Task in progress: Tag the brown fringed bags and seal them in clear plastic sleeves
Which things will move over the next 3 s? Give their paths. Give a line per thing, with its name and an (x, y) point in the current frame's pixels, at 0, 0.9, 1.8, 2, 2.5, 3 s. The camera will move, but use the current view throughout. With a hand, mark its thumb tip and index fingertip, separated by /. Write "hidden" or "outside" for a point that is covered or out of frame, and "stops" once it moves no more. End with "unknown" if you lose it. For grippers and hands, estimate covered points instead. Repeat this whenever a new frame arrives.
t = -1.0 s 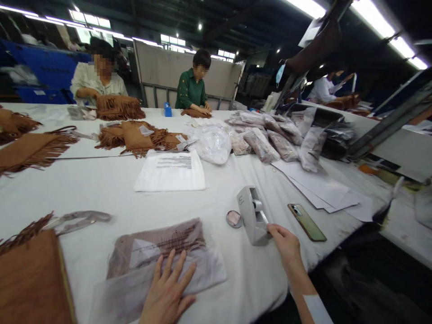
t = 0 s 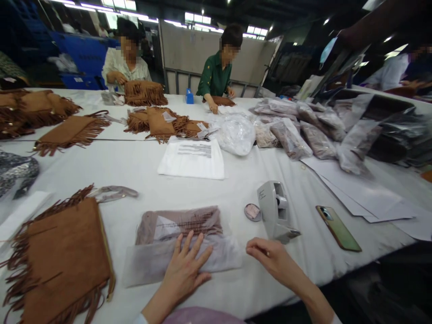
left hand: (206, 272)/(212, 247) (208, 273)/(212, 246) (195, 269)/(197, 240) (157, 263)/(158, 242) (154, 265)/(156, 245) (153, 267)/(156, 247)
right hand: (250, 247)/(249, 254) (213, 233)/(214, 232) (208, 230)/(209, 237) (224, 225)/(223, 230) (291, 221)/(288, 225) (297, 243)/(295, 247)

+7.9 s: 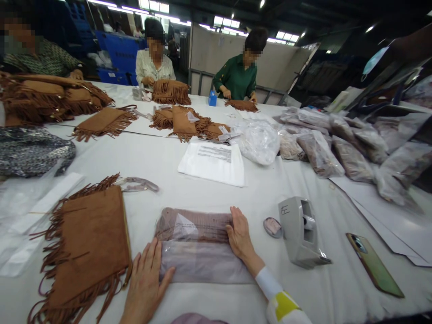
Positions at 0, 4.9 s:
left hand: (171, 266)/(161, 243) (142, 231)/(168, 226)

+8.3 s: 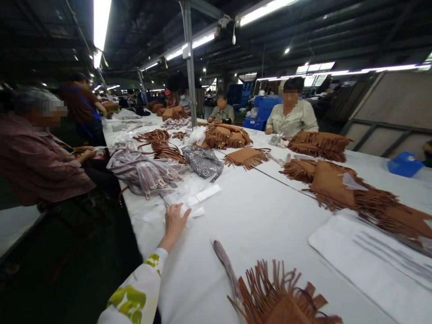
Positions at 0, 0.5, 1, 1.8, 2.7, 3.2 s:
brown fringed bag with wrist strap: (283, 306) (283, 306) (283, 306) outside outside outside
small clear plastic wrapper: (172, 200) (162, 196) (282, 302) hidden hidden hidden
left hand: (188, 210)/(181, 203) (170, 197)/(168, 198) (266, 317)/(265, 306) outside/(256, 315) outside/(239, 299) (222, 306)/(218, 305)

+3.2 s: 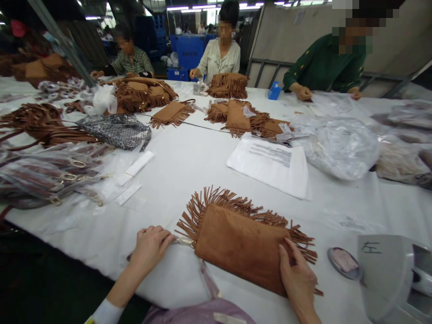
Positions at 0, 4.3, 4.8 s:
brown paper hang tag with string: hidden (426, 322) (391, 257)
left hand: (174, 235)/(173, 237) outside/(418, 308) (416, 275)/(392, 260)

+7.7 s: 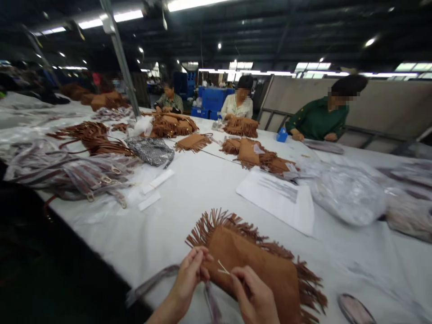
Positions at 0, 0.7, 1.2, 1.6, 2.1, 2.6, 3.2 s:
brown fringed bag with wrist strap: (253, 268) (253, 268) (249, 273) (252, 278) (252, 277) (253, 275) (255, 269)
brown paper hang tag with string: (233, 276) (212, 285) (239, 291) (222, 276) (244, 293) (242, 295) hidden
left hand: (203, 252)/(208, 254) (207, 273)/(206, 285) (194, 267)/(198, 264) (203, 260)/(200, 271) (199, 273)/(199, 269) (201, 268)/(196, 275) (196, 240)/(196, 247)
right hand: (231, 281)/(229, 287) (214, 283)/(210, 289) (232, 284)/(236, 299) (216, 269)/(215, 279) (209, 268)/(207, 278) (202, 267)/(200, 276) (202, 256)/(198, 261)

